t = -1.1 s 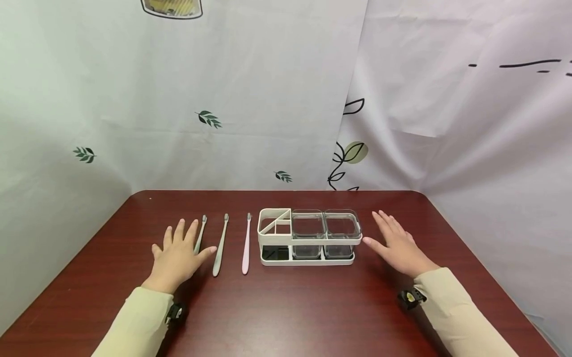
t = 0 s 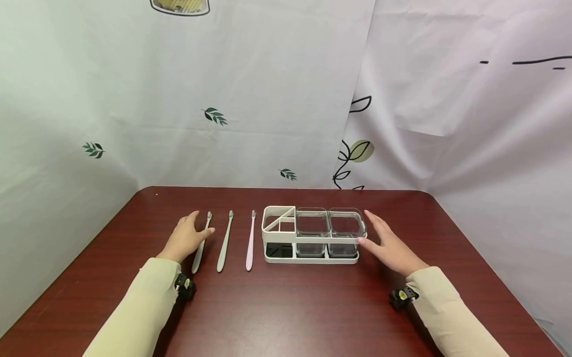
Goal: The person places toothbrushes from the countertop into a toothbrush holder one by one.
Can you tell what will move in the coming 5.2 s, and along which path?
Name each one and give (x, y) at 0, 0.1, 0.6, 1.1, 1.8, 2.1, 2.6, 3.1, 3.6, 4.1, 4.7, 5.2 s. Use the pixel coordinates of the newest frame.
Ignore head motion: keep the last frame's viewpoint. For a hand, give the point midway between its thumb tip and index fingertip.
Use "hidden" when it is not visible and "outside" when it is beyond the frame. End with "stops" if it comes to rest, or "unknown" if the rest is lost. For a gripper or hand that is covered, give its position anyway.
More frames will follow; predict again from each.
pale gray-blue toothbrush: (202, 241) (202, 241) (202, 241) (202, 241) (203, 239) (204, 238) (205, 239) (206, 238) (206, 238) (213, 228) (216, 220) (230, 210)
left hand: (198, 221) (199, 221) (195, 220) (195, 221) (198, 224) (199, 225) (201, 227) (201, 228) (202, 225) (208, 209) (208, 199) (220, 186)

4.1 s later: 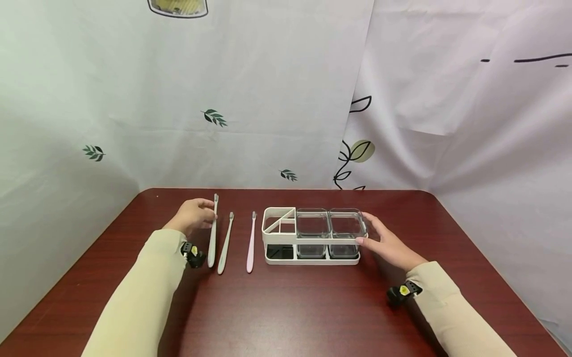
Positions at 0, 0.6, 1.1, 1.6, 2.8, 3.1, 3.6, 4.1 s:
pale gray-blue toothbrush: (214, 230) (216, 221) (230, 211) (239, 202) (263, 187) (269, 190) (277, 197) (284, 205)
left hand: (208, 211) (208, 201) (220, 188) (228, 179) (248, 169) (257, 174) (270, 185) (278, 194)

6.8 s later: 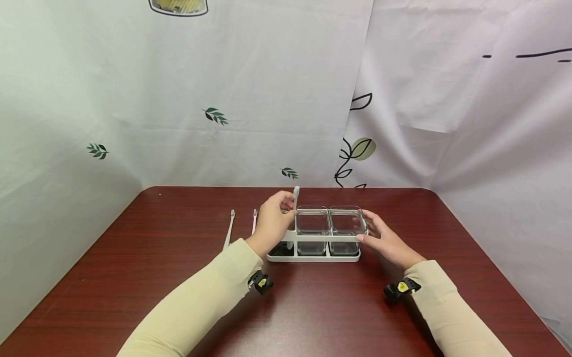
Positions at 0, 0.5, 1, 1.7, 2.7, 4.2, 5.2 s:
left hand: (292, 207) (291, 206) (278, 198) (243, 186) (223, 198) (223, 217) (225, 227)

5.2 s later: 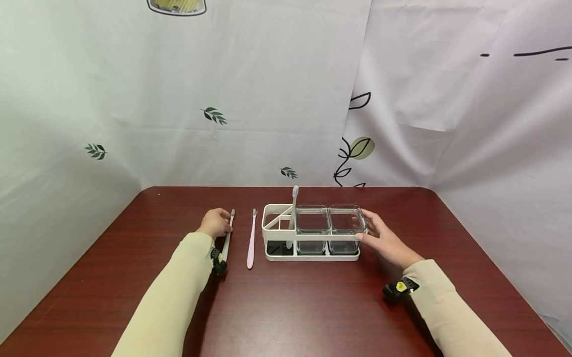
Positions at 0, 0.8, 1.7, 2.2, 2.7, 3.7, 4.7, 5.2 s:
pale green toothbrush: (227, 239) (228, 238) (229, 229) (230, 221) (236, 216) (251, 203) (264, 189) (275, 195)
left hand: (225, 226) (226, 226) (224, 212) (223, 202) (227, 195) (239, 182) (249, 174) (267, 185)

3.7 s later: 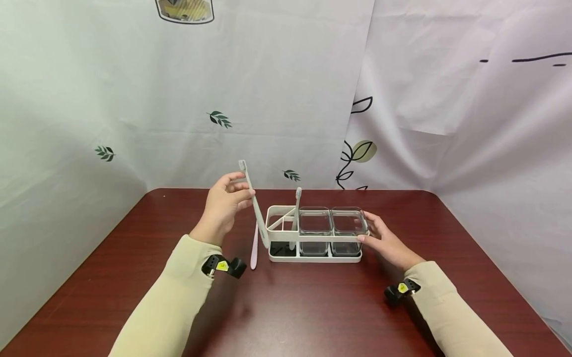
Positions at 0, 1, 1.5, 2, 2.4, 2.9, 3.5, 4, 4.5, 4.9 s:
pale green toothbrush: (256, 203) (268, 189) (279, 196) (285, 207) (286, 214) (287, 217) stops
left hand: (244, 183) (254, 175) (271, 186) (279, 197) (282, 203) (281, 207) (282, 209) (283, 209) (279, 204) (268, 200)

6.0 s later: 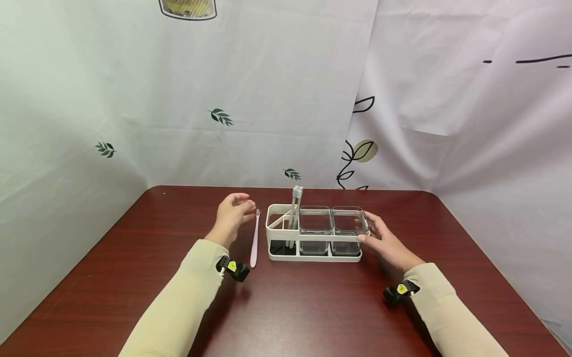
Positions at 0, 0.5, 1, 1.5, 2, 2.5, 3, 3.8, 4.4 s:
left hand: (246, 201) (244, 203) (245, 208) (248, 213) (251, 218) (251, 221) (252, 224) (252, 222) (250, 215)

